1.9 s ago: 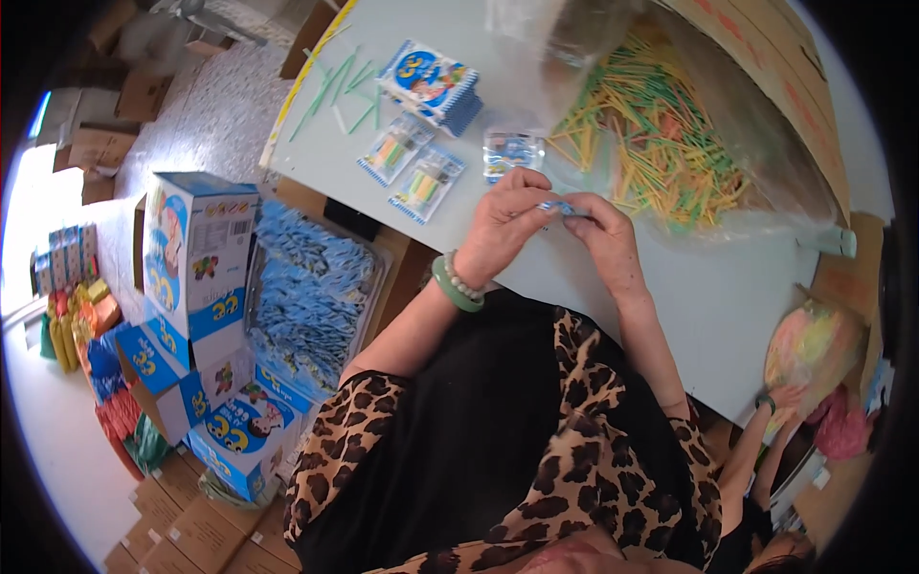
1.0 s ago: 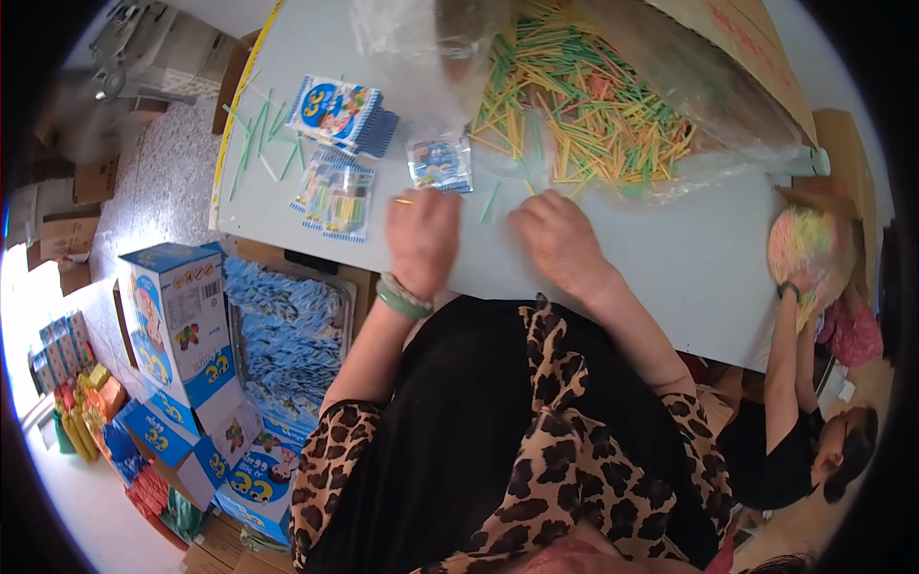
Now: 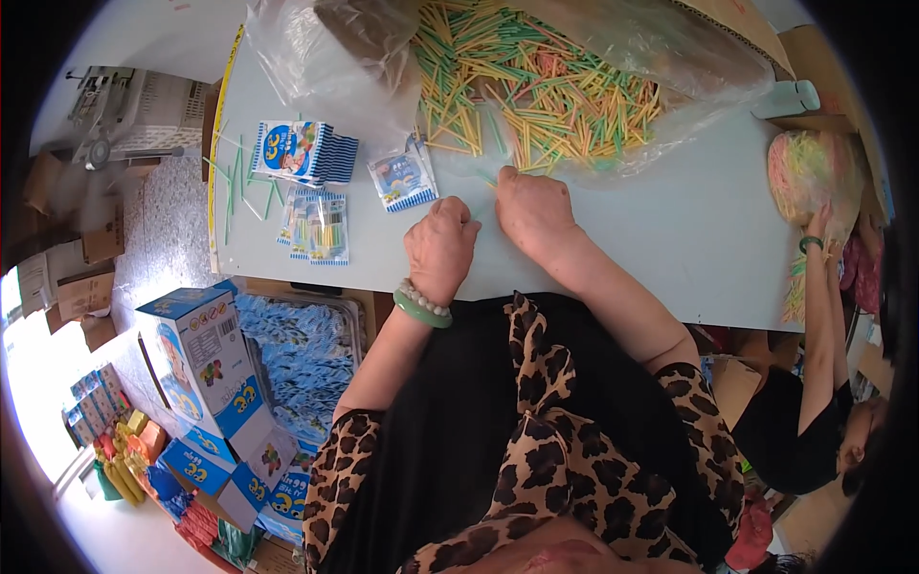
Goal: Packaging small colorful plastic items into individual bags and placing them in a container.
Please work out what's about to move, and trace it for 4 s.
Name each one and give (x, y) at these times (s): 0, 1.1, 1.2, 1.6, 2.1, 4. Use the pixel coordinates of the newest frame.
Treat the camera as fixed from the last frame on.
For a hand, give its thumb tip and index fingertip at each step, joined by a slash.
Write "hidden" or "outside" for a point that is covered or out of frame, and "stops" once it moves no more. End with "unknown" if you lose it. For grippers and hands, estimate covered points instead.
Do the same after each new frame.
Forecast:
left hand: (476, 227)/(460, 219) (489, 147)/(490, 120) (489, 185)/(496, 158) (494, 193)/(500, 180) (479, 200)/(487, 194) (442, 179)/(430, 160)
right hand: (506, 197)/(512, 190) (553, 189)/(548, 183) (545, 229)/(538, 223) (538, 176)/(540, 164) (501, 154)/(510, 137) (504, 131)/(507, 116)

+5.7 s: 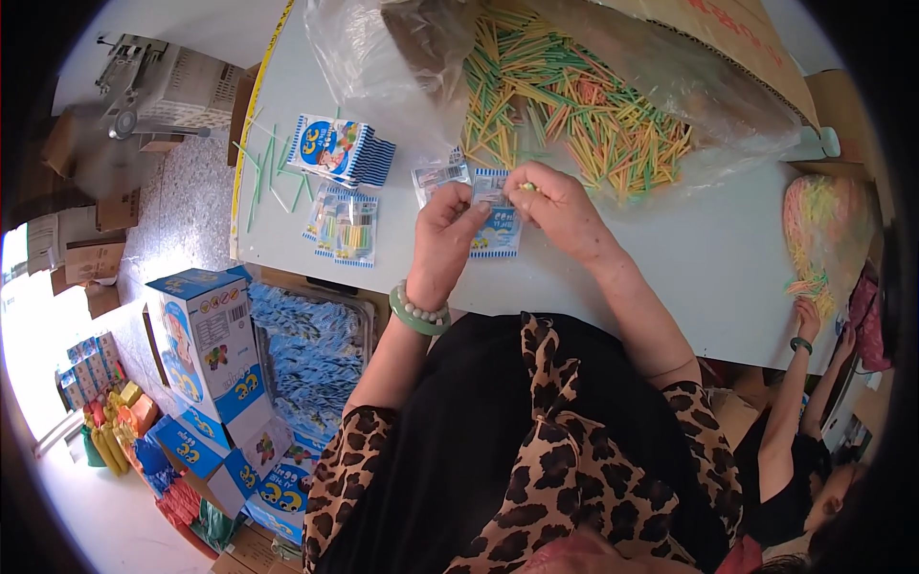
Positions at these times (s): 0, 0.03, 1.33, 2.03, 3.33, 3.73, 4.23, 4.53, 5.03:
blue and clear candy packet: (492, 215) (495, 216) (504, 219) (498, 214) (537, 244) (539, 241) (540, 243) (544, 224) (531, 209)
bunch of colorful plastic sticks: (527, 187) (532, 186) (549, 208) (548, 194) (559, 185) (554, 187) (555, 205) (545, 198) hidden
left hand: (481, 202)/(480, 208) (487, 203)/(486, 209) (507, 208)/(492, 224) (499, 215)/(484, 224) (541, 238)/(526, 244) (544, 235)/(531, 240) (541, 238)/(529, 243) (545, 220)/(545, 215) (528, 194)/(540, 198)
right hand: (514, 199)/(503, 188) (517, 198)/(508, 188) (527, 216)/(527, 207) (556, 190)/(553, 188) (587, 141)/(575, 149) (585, 150)/(573, 157) (563, 172)/(560, 182) (552, 171)/(544, 181) (550, 220)/(541, 174)

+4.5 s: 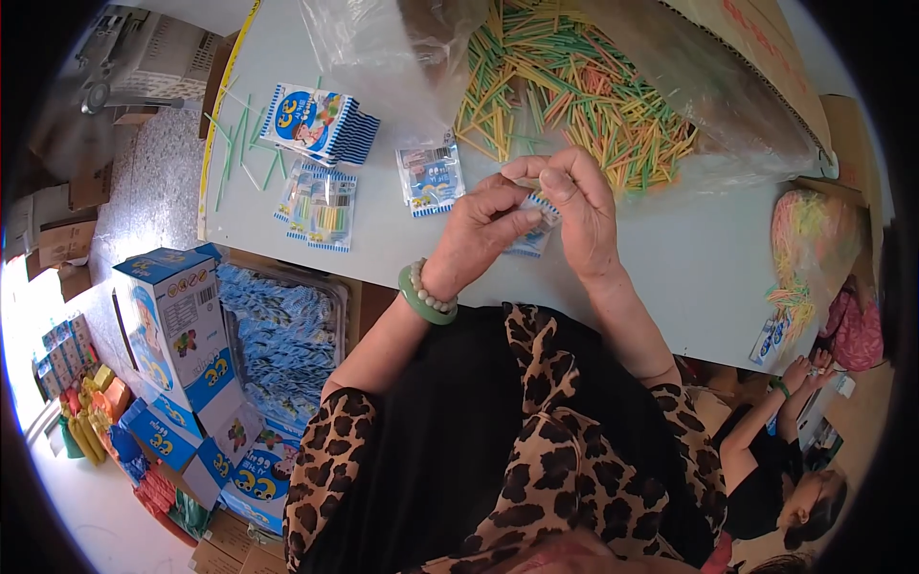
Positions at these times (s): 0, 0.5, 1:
blue and clear candy packet: (533, 225) (520, 208) (467, 218)
left hand: (534, 220)/(533, 214) (519, 193)/(530, 197) (475, 242)/(485, 215)
right hand: (548, 172)/(538, 181) (541, 223)/(534, 172) (486, 232)/(488, 221)

